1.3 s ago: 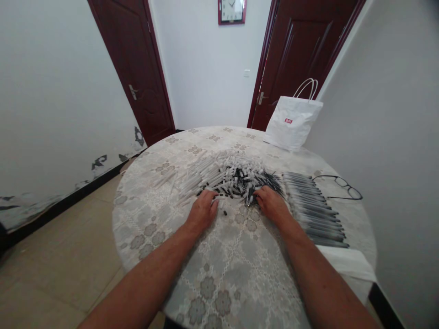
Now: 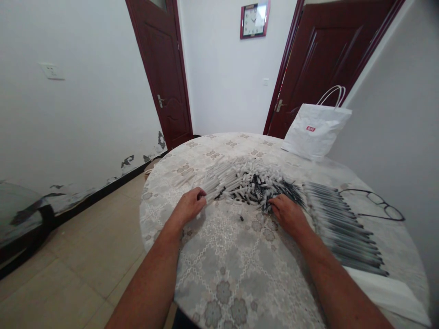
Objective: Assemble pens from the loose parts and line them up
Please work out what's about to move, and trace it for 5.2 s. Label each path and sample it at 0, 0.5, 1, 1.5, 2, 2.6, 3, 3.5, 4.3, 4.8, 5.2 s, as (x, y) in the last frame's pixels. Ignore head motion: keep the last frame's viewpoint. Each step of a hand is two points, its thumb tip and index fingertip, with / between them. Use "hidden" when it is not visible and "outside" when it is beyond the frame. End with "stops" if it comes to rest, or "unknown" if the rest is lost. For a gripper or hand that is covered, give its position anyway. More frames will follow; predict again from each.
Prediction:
translucent pen barrel: (212, 194) (213, 185) (228, 183) (223, 184) (225, 185) (224, 184) (232, 189) (238, 199) (227, 191) (230, 193) (236, 195)
thin pen refill: hidden (265, 200) (264, 197) (262, 199) (262, 197) (261, 197) (252, 196) (246, 203) hidden hidden hidden
black pen tip: (241, 218) (241, 218) (241, 218) (241, 218) (241, 218) (241, 218) (241, 218) (242, 217) (243, 216) (249, 209) (252, 201)
left hand: (202, 199)/(206, 197) (206, 179)/(207, 183) (224, 181)/(224, 180) (220, 182)/(218, 177) (222, 182)/(219, 177) (222, 182)/(220, 177) (233, 189)/(229, 183) (244, 201)/(241, 199) (228, 189)/(229, 192) (234, 191)/(232, 193) (240, 196)/(237, 195)
right hand: (273, 206)/(269, 204) (267, 204)/(264, 202) (269, 202)/(265, 199) (268, 203)/(264, 200) (268, 204)/(263, 200) (269, 203)/(265, 199) (264, 205)/(258, 200) (254, 211)/(247, 204) (248, 217)/(244, 216) (249, 213)/(247, 211) (256, 203)/(254, 200)

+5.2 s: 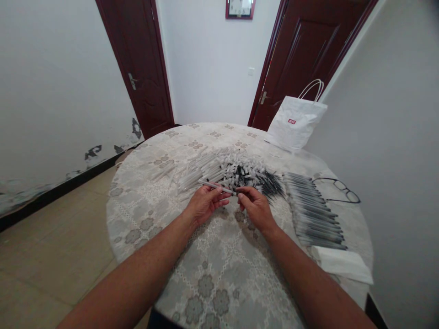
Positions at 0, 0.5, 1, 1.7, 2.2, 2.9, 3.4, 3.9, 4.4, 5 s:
right hand: (240, 195)/(237, 192) (237, 196)/(237, 194) (238, 197)/(237, 194) (241, 194)/(238, 205) (239, 199)/(237, 199) (239, 200)/(237, 203) (239, 200)/(238, 200) (239, 200)/(237, 202) (239, 200)/(237, 201) (244, 195)/(242, 207)

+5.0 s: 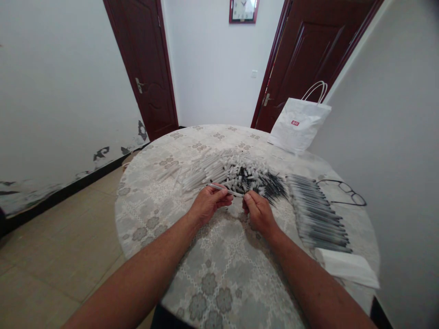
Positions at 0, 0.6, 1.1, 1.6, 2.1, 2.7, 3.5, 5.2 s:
translucent pen barrel: (228, 191) (235, 188) (246, 183) (246, 185) (241, 190) (238, 192) (227, 191) hidden
small pen cap: hidden hidden hidden (212, 191) (219, 191) (220, 192) (211, 181) hidden
left hand: (228, 190)/(226, 191) (223, 186)/(223, 188) (210, 189)/(212, 187) (211, 204)/(216, 200) (220, 195)/(219, 191) (220, 191)/(222, 188) (210, 180)/(210, 179) (231, 197)/(228, 198)
right hand: (247, 196)/(245, 207) (249, 195)/(246, 195) (263, 189)/(260, 186) (265, 189)/(263, 187) (261, 192)/(259, 189) (259, 193)/(256, 190) (241, 204)/(235, 197) unknown

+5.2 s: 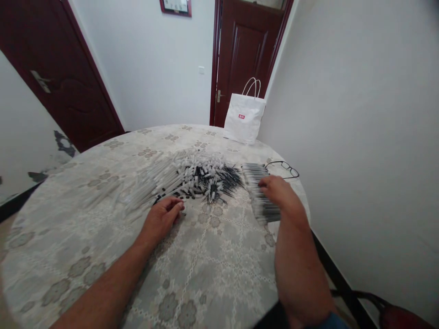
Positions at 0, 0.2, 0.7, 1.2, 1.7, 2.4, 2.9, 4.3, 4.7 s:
thin pen refill: hidden hidden hidden hidden hidden hidden (221, 184) (212, 186) (209, 191)
left hand: (184, 204)/(184, 205) (184, 204)/(183, 206) (178, 204)/(180, 202) (179, 211)/(182, 207) (178, 210)/(181, 207) (172, 210)/(177, 203) (176, 210)/(179, 205) (163, 195)/(163, 193) (155, 193)/(155, 190)

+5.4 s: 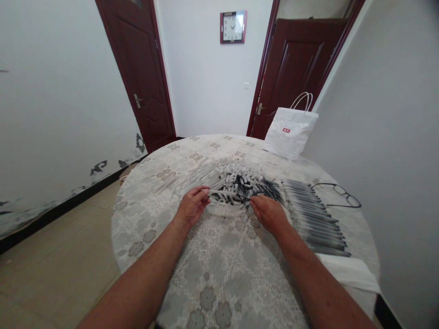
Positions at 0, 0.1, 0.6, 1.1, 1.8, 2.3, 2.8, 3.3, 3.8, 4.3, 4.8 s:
translucent pen barrel: (217, 192) (217, 192) (220, 194) (215, 191) (216, 191) (222, 197) (222, 205) (225, 211) (207, 192) stops
thin pen refill: (247, 200) (247, 200) (241, 200) (254, 195) (249, 199) (235, 201) (229, 207) hidden hidden hidden hidden
left hand: (209, 192)/(208, 188) (209, 191)/(208, 188) (212, 194)/(212, 191) (207, 190)/(206, 188) (209, 191)/(208, 188) (216, 196)/(217, 194) (224, 202)/(225, 204) (224, 206)/(225, 208) (208, 191)/(209, 192) stops
right hand: (251, 203)/(250, 202) (251, 203)/(250, 201) (249, 205)/(247, 204) (258, 200)/(256, 198) (254, 202)/(252, 199) (245, 207)/(240, 204) (233, 219)/(226, 207) (231, 221)/(228, 212) (247, 207)/(243, 205) (244, 209)/(241, 206) (236, 210)/(231, 204)

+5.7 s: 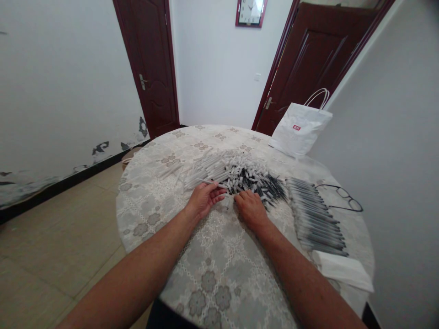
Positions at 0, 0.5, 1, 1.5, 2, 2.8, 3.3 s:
translucent pen barrel: (215, 185) (218, 186) (218, 186) (223, 188) stops
left hand: (219, 184)/(217, 185) (222, 186)/(219, 186) (224, 187)/(220, 188) (229, 191)/(225, 191) (229, 191)/(225, 191) (232, 193)/(227, 193) (232, 194)/(228, 194)
right hand: (238, 203)/(237, 203) (237, 203)/(237, 204) (246, 195)/(244, 193) (241, 198)/(241, 196) (241, 199)/(240, 196) stops

